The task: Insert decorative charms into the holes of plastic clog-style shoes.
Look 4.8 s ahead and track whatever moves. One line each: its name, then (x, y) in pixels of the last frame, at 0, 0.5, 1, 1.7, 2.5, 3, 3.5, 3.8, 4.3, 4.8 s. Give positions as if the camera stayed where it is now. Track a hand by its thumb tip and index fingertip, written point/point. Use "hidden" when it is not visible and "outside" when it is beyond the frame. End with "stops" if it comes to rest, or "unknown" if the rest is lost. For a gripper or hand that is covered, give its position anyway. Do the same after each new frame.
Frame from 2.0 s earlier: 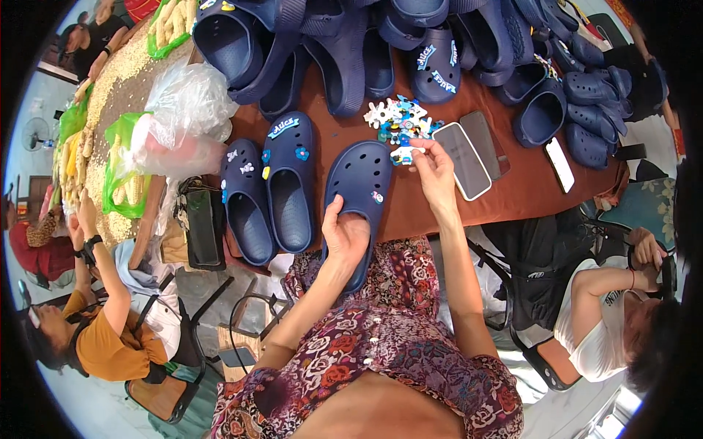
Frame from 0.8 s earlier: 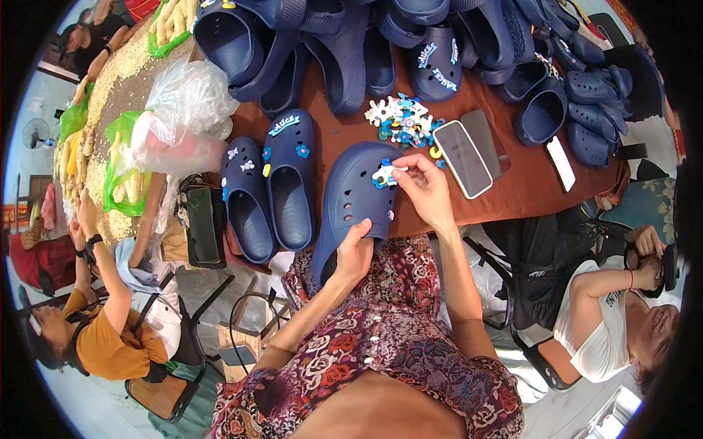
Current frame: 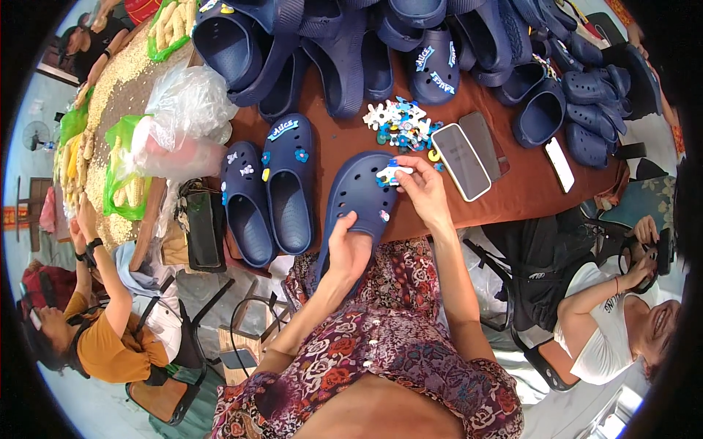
navy blue clog: (357, 214) (345, 206) (343, 215) (343, 215) (343, 215) (343, 215) (340, 207) (342, 207) (341, 227) (340, 239)
white cartoon character charm: (391, 172) (408, 172) (402, 167) (399, 167) (409, 173) (357, 148) (353, 154) (361, 156) (381, 187) (391, 203)
left hand: (355, 212)/(364, 193) (335, 201)/(344, 185) (367, 245)/(359, 227) (393, 167)/(394, 159) (379, 146)/(380, 133) (363, 235)/(363, 229) (340, 192)/(350, 175) (354, 203)/(358, 185) (381, 241)/(382, 230) (380, 261)/(375, 258)
right hand: (397, 173)/(394, 163) (414, 175)/(421, 161) (408, 174)/(406, 163) (403, 175)/(401, 167) (412, 182)/(413, 172) (370, 153)/(368, 146) (367, 156)/(368, 152) (373, 157)/(373, 146) (390, 190)/(387, 174) (397, 203)/(399, 181)

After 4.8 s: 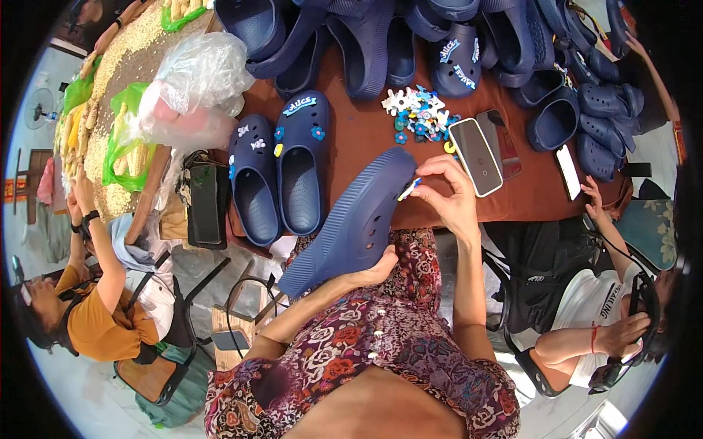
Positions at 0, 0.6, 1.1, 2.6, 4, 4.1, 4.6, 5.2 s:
navy blue clog: (351, 223) (347, 227) (352, 220) (369, 203) stops
white cartoon character charm: (409, 190) (408, 201) (394, 189) (383, 163) stops
left hand: (389, 248)/(384, 246) (377, 260)/(367, 267) (385, 255)/(383, 259) (354, 191)/(368, 185) (369, 208)/(379, 201) (370, 211)/(378, 205) (375, 215)/(384, 205) (379, 221)/(382, 204)
right hand: (415, 190)/(419, 169) (412, 201)/(412, 159) (400, 193)/(402, 156) (400, 122)/(411, 114) (399, 181)/(399, 175) (399, 182)/(400, 177) (400, 184)/(404, 181) (400, 187)/(405, 184)

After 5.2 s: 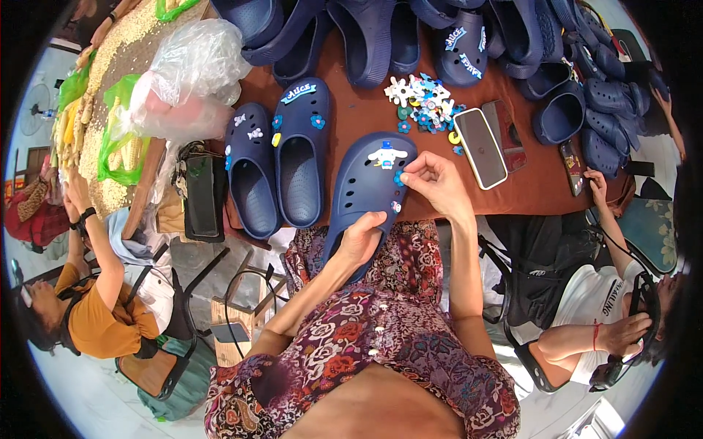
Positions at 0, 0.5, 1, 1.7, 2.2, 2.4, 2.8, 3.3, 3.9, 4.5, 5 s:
white cartoon character charm: (386, 156) (382, 153) (382, 154) (387, 153) (391, 151) (390, 150) (394, 151) (390, 150) (390, 149) (394, 151) (407, 156)
green heart charm: (403, 112) (403, 112) (403, 112) (403, 112) (403, 112) (403, 112) (403, 112) (403, 112) (404, 112) (411, 102) (380, 192)
left hand: (380, 213)/(383, 196) (375, 210)/(385, 194) (373, 212)/(383, 189) (364, 199)/(377, 179) (356, 199)/(370, 181) (352, 197)/(367, 181) (349, 200)/(365, 186) (349, 202)/(359, 185) (348, 201)/(362, 187) (352, 199)/(365, 184) (364, 199)/(368, 183)
right hand: (402, 178)/(407, 175) (398, 174)/(407, 165) (397, 174)/(412, 144) (403, 173)/(415, 143) (391, 160)/(397, 134) (390, 160)/(397, 135) (418, 105)/(420, 95) (407, 107)/(410, 87) (403, 122)/(416, 111) (417, 110)/(423, 107) (394, 193)/(400, 188)

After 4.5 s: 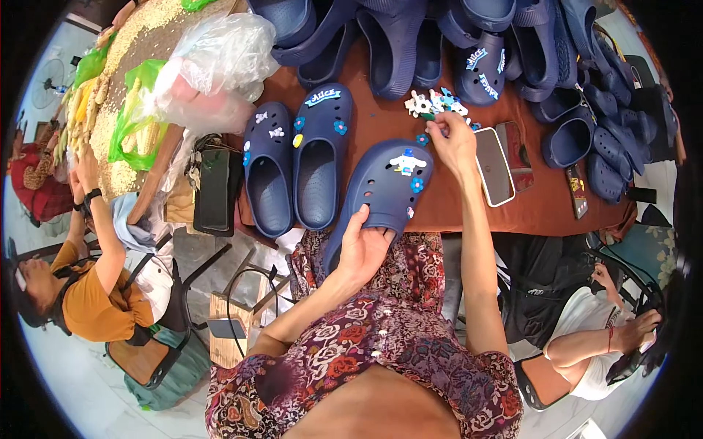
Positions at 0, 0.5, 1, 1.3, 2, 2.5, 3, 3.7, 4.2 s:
navy blue clog: (381, 198) (370, 205) (368, 207) (366, 207) (365, 207) (364, 206) (364, 208) (356, 213) (353, 223)
white cartoon character charm: (408, 162) (420, 168) (426, 172) (427, 173) (430, 175) (432, 176) (428, 182) (424, 192) (421, 194)
green heart charm: (427, 116) (395, 199) (393, 203) (395, 193) (395, 192) (390, 194) (398, 200) (399, 206) (400, 212)
left hand: (365, 206)/(377, 192) (375, 206)/(380, 191) (387, 207)/(383, 192) (390, 211)/(385, 191) (394, 210)/(386, 189) (386, 204)/(378, 188) (388, 210)/(385, 194) (390, 219)/(388, 204) (394, 227)/(393, 216)
right hand: (432, 124)/(437, 122) (406, 203)/(411, 198) (403, 208)/(399, 194) (403, 199)/(397, 183) (406, 194)/(401, 176) (402, 201)/(392, 184) (407, 199)/(403, 185) (407, 196)/(417, 182) (406, 210)/(414, 187)

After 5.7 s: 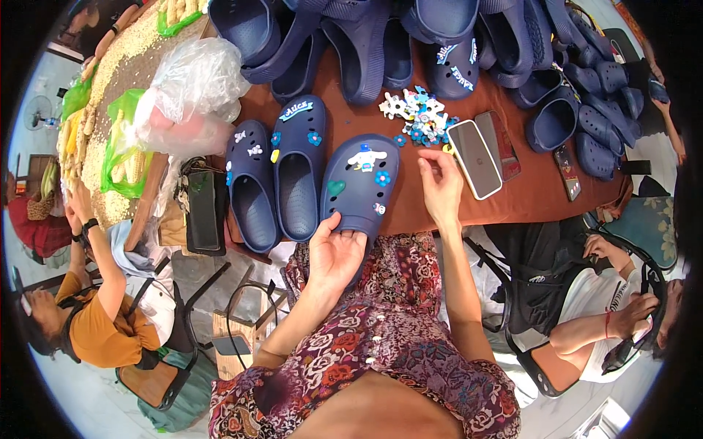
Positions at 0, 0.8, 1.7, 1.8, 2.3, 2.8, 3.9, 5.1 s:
navy blue clog: (358, 200) (366, 198) (356, 206) (357, 206) (357, 205) (361, 203) (373, 168) (364, 170)
white cartoon character charm: (366, 158) (387, 162) (408, 165) (407, 164) (408, 165) (411, 164) (378, 123) (372, 127)
blue flower charm: (382, 178) (401, 184) hidden hidden hidden hidden (399, 147) (393, 145)
green heart charm: (336, 188) (353, 188) (377, 185) (374, 183) (376, 182) (373, 182) (344, 159) (344, 166)
blue flower charm: hidden (419, 134) (372, 211) (371, 209) (372, 204) (367, 204) (342, 186) (348, 190)
left hand: (334, 213)/(346, 203) (348, 217)/(355, 209) (372, 221)/(384, 210) (365, 216)/(376, 205) (368, 206)/(375, 199) (365, 205)/(372, 198) (331, 185)/(351, 177) (334, 192)/(355, 187)
right hand: (424, 160)/(423, 154) (428, 136)/(431, 131) (380, 209)/(382, 202) (377, 207)/(381, 199) (379, 205)/(379, 199) (392, 203)/(384, 193) (380, 227)/(403, 195) (402, 174)/(415, 152)

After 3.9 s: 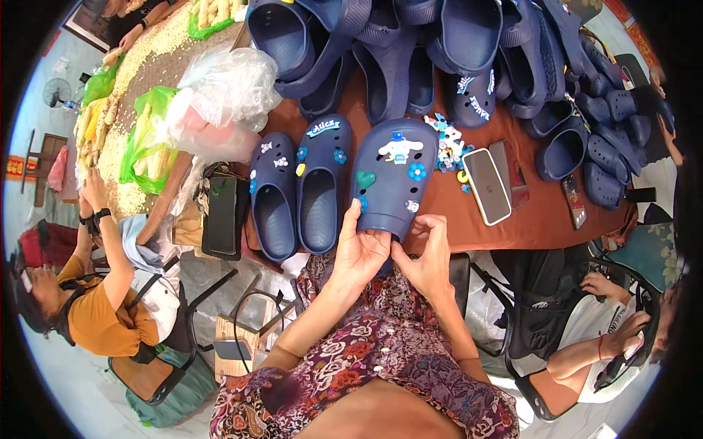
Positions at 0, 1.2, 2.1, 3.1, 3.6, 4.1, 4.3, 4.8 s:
navy blue clog: (392, 189) (384, 190) (387, 212) (385, 212) (387, 207) (389, 209) (385, 214) (381, 220)
white cartoon character charm: (400, 147) (394, 151) (398, 166) (395, 168) (405, 174) (400, 174) (393, 179) (392, 178)
blue flower charm: (417, 171) (412, 168) (417, 184) (434, 177) stops
green heart charm: (366, 179) (365, 185) (370, 190) (368, 195) (373, 204) (370, 202) (365, 205) (364, 204)
blue flower charm: (361, 204) (367, 208) (365, 205) (366, 212) (371, 227) (366, 223) (360, 224) (358, 222)
left hand: (352, 202)/(371, 196) (354, 209)/(374, 205) (364, 210)/(376, 209) (369, 218)/(374, 218) (379, 238)/(386, 221) (373, 235)/(386, 222) (373, 233)/(383, 224) (385, 221)/(391, 213)
right hand: (394, 245)/(419, 217) (419, 197)/(433, 176) (409, 181)/(416, 178) (434, 177)/(437, 169) (420, 191)/(427, 168) (417, 192)/(427, 175) (412, 195)/(424, 182) (439, 178)/(442, 177)

